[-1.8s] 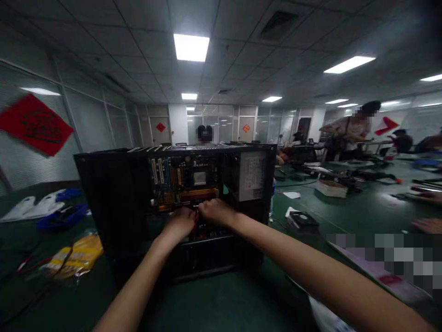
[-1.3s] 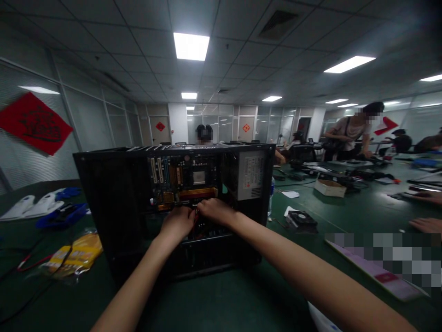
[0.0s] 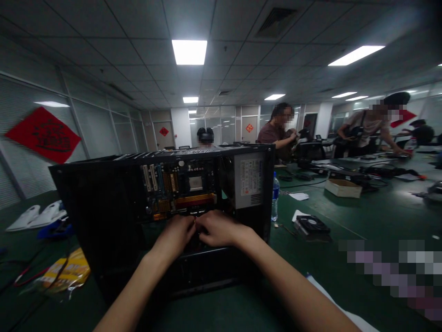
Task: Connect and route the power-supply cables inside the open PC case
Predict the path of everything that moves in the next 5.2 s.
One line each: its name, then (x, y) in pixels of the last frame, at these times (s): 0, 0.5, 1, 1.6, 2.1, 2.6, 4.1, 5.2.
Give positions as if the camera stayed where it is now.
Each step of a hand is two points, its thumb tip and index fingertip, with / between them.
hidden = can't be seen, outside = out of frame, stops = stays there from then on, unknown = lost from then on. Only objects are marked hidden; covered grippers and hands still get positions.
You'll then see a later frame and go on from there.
multicolored power-supply cable bundle: (195, 225) (202, 233) (195, 231) (189, 226) (187, 234) (201, 247) (193, 235) (187, 232)
left hand: (196, 226)/(196, 232) (197, 224)/(193, 235) (192, 241)/(193, 225) (184, 243)/(189, 238) (185, 220)/(191, 202) (210, 233)/(210, 196) (191, 218)/(201, 199) (186, 211)/(190, 207)
right hand: (202, 235)/(200, 235) (209, 237)/(213, 232) (197, 209)/(196, 210) (202, 211)/(197, 200) (195, 225)/(193, 222) (197, 224)/(193, 220) (203, 210)/(193, 204) (206, 207)/(197, 201)

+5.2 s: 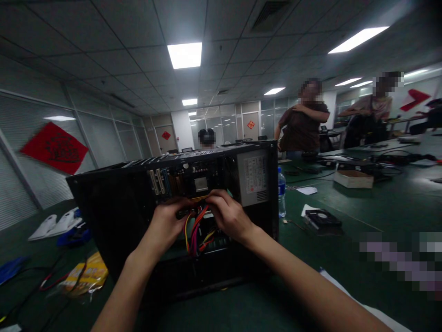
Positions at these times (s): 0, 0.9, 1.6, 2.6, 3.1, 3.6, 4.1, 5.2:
multicolored power-supply cable bundle: (196, 231) (197, 226) (204, 231) (207, 234) (206, 235) (206, 233) (202, 230) (202, 231)
left hand: (194, 212)/(198, 208) (191, 214)/(196, 209) (197, 218)/(197, 230) (201, 223)/(199, 235) (200, 224)/(200, 232) (200, 224)/(199, 232) (199, 223)/(202, 229) (199, 221)/(200, 223)
right hand: (213, 207)/(204, 201) (215, 211)/(211, 213) (219, 214)/(218, 217) (219, 217)/(218, 219) (221, 218)/(218, 220) (220, 218)/(213, 216) (209, 215)/(207, 216) (207, 215)/(207, 214)

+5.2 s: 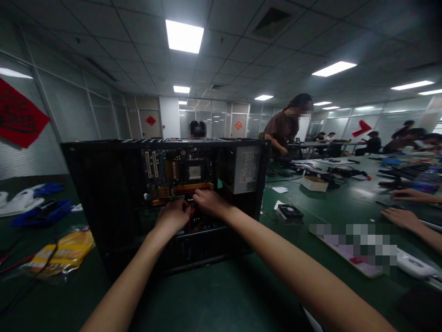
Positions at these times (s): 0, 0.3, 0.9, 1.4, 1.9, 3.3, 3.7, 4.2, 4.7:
multicolored power-supply cable bundle: (191, 216) (195, 213) (198, 212) (198, 212) (186, 198) (195, 186) (191, 204) (189, 213) (195, 224)
left hand: (189, 206)/(189, 208) (196, 208)/(188, 209) (197, 212)/(193, 215) (199, 208)/(196, 214) (189, 206)/(187, 205) (191, 191)/(190, 190) (188, 196)/(193, 191) (196, 200)/(194, 180) (195, 203)/(188, 173)
right hand: (198, 202)/(196, 201) (205, 204)/(202, 205) (199, 209)/(201, 212) (201, 216)/(201, 218) (201, 205)/(190, 186) (202, 193)/(197, 188) (195, 213)/(193, 209) (194, 229)/(194, 214) (203, 200)/(189, 194)

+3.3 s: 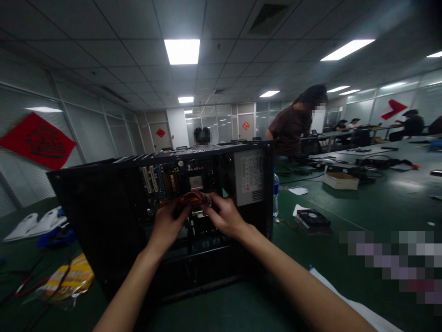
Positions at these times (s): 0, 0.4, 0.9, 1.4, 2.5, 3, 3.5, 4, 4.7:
multicolored power-supply cable bundle: (194, 200) (192, 219) (188, 232) (195, 245) (197, 253) (197, 253) (199, 256) (192, 234) (198, 231)
left hand: (189, 205)/(190, 203) (188, 211)/(194, 204) (195, 216)/(193, 193) (196, 219)/(184, 187) (203, 231)/(193, 192) (203, 230)/(191, 191) (206, 234)/(195, 193) (198, 221)/(194, 198) (189, 214)/(195, 212)
right hand: (201, 208)/(196, 202) (197, 230)/(195, 225) (193, 251)/(194, 232) (204, 215)/(187, 211) (197, 230)/(192, 224) (199, 229)/(191, 227) (197, 235)/(188, 233) (203, 217)/(196, 212) (212, 216)/(210, 218)

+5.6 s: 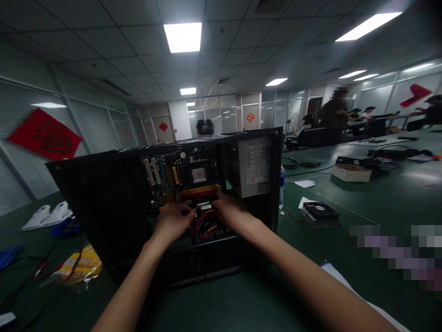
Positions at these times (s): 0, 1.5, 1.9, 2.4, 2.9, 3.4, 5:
multicolored power-supply cable bundle: (204, 224) (204, 226) (200, 225) (199, 225) (197, 223) (197, 209) (205, 219)
left hand: (196, 209)/(195, 216) (195, 213)/(193, 221) (195, 212)/(194, 221) (193, 213)/(193, 221) (197, 212)/(195, 219) (201, 217)/(197, 217) unknown
right hand: (217, 210)/(214, 211) (217, 214)/(215, 214) (209, 212)/(206, 209) (205, 209)/(202, 208) (203, 207)/(202, 206) (205, 211)/(202, 210) (215, 229)/(214, 226)

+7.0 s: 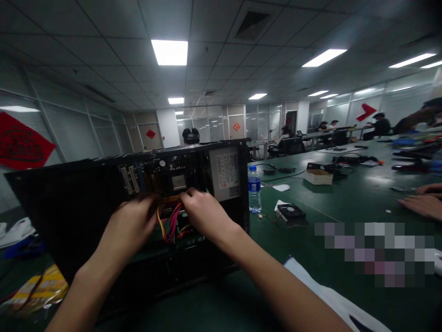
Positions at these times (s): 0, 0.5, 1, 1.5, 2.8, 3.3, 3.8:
multicolored power-supply cable bundle: (171, 223) (176, 229) (180, 233) (181, 234) (177, 234) (177, 230) (178, 222)
left hand: (157, 210)/(160, 202) (177, 214)/(172, 233) (174, 219)/(174, 228) (175, 220)/(175, 230) (174, 221)/(175, 229) (174, 220)/(174, 223) (175, 220)/(174, 225)
right hand: (191, 202)/(184, 203) (191, 210)/(188, 211) (191, 218)/(192, 220) (191, 220)/(192, 220) (184, 213)/(182, 213) (183, 213)/(182, 212) (184, 227)/(182, 229)

